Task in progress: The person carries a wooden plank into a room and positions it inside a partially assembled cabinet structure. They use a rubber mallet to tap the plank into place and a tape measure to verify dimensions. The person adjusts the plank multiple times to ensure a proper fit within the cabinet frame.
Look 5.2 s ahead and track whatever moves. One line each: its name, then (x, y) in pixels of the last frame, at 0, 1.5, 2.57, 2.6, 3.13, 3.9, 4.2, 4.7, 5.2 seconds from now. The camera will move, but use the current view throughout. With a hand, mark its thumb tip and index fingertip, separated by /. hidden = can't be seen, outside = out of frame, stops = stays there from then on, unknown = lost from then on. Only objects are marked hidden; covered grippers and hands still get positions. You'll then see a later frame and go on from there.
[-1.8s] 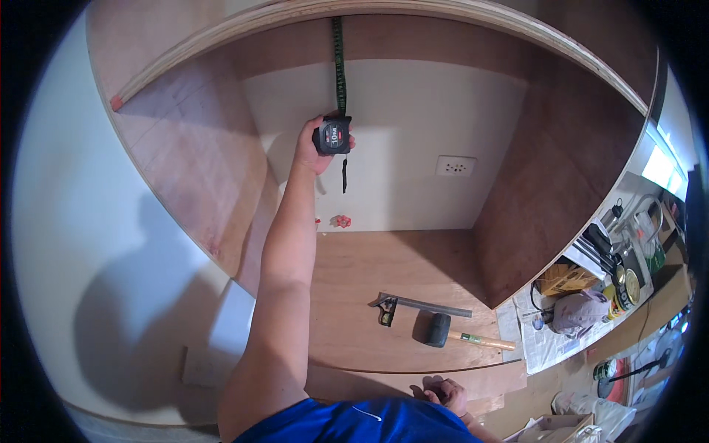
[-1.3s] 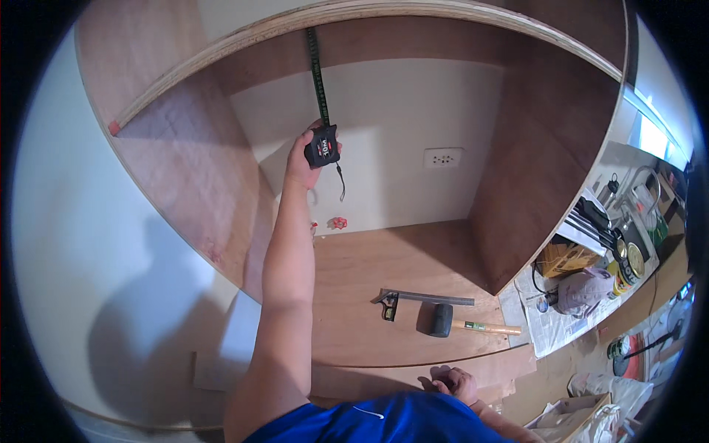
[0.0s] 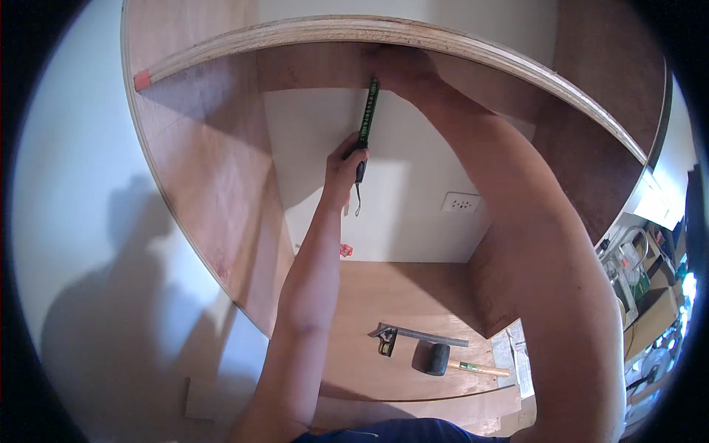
black tape measure: (360, 166) (340, 358) (334, 367) stops
narrow plywood plank: (408, 73) (426, 76) (402, 65) (395, 68) (417, 68) stops
left hand: (371, 153)/(371, 137) (349, 351)/(341, 321) (331, 67)/(328, 66) (326, 68)/(324, 67) (327, 97)/(321, 101) (328, 371)/(324, 363) (348, 377)/(345, 365) (357, 414)/(348, 395) (367, 432)/(353, 404)
right hand: (384, 61)/(378, 52) (543, 94)/(533, 83) (540, 103)/(532, 101) (535, 102)/(527, 99) (524, 126)/(515, 123) (435, 411)/(436, 406) outside/(407, 432) outside (451, 416)/(458, 402)

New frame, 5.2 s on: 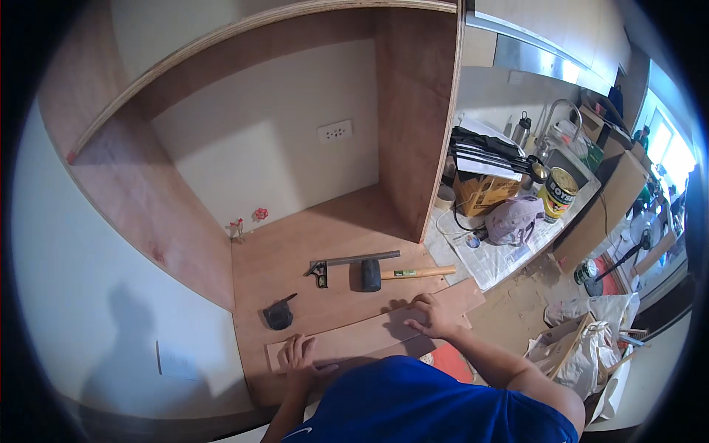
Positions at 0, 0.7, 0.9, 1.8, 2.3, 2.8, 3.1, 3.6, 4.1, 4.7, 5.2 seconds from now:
narrow plywood plank: (253, 48) (253, 48) (253, 48) (253, 48) (253, 48) (253, 48) (253, 48) (253, 48) (248, 58) (243, 72) (266, 58)
left hand: (337, 365)/(313, 342) (335, 362)/(312, 340) (334, 363)/(312, 340) (334, 364)/(312, 340) (334, 363)/(312, 340) (333, 363)/(313, 340) (333, 361)/(312, 338) (191, 151)/(208, 150) (166, 81)/(172, 78) (154, 92)/(160, 88) (158, 89)/(169, 79)
right hand: (405, 325)/(408, 310) (408, 326)/(416, 311) (408, 326)/(416, 311) (407, 327)/(416, 310) (407, 327)/(416, 311) (407, 327)/(417, 310) (408, 304)/(418, 287) (371, 45)/(372, 53) (370, 25)/(371, 31) (392, 36)/(390, 39) (390, 36)/(388, 39)

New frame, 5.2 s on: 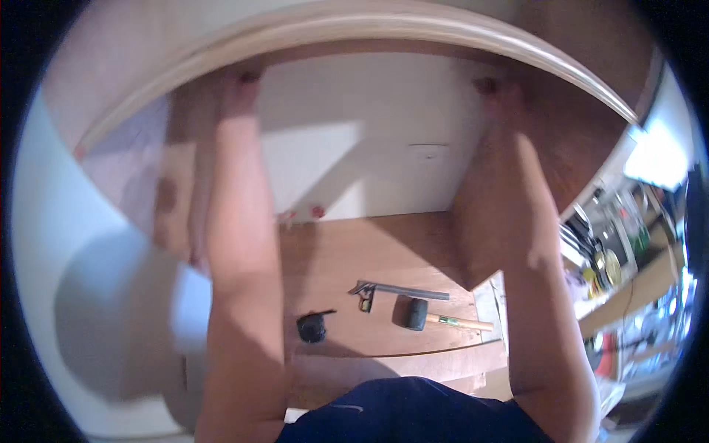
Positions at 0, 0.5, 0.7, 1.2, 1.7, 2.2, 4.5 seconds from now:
left hand: (219, 49)/(235, 39) (145, 153)/(92, 167) (225, 69)/(140, 18) (270, 36)/outside (261, 43)/(235, 23) (265, 26)/(230, 12) outside
right hand: (515, 69)/(510, 69) (546, 159)/(570, 141) (489, 211)/(500, 198) (446, 361)/(447, 345) (580, 172)/(619, 137) (594, 80)/(594, 63) (567, 32)/(587, 4)

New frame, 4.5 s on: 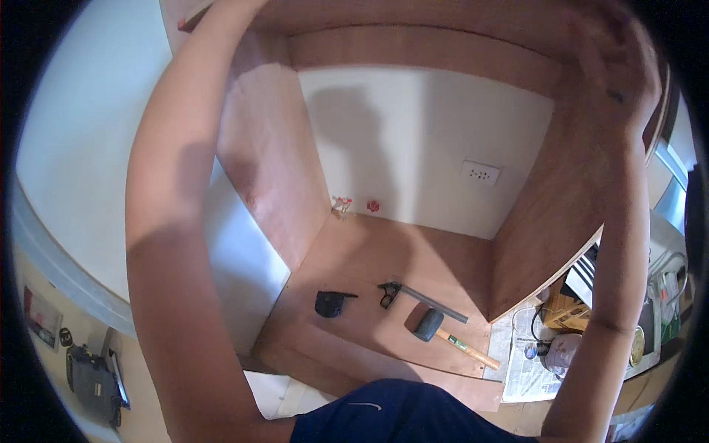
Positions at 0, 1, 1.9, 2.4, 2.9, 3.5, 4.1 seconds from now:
narrow plywood plank: (432, 50) (416, 52) (400, 42) (422, 41) (427, 43) (431, 48) (426, 89)
left hand: outside outside (239, 6)/outside (237, 8)/outside unknown
right hand: (565, 35)/(581, 5) (510, 104)/(515, 103) (340, 100)/(344, 97) (355, 71)/(344, 58) (328, 67)/(315, 31) (323, 64)/(310, 39) (291, 129)/(272, 90)

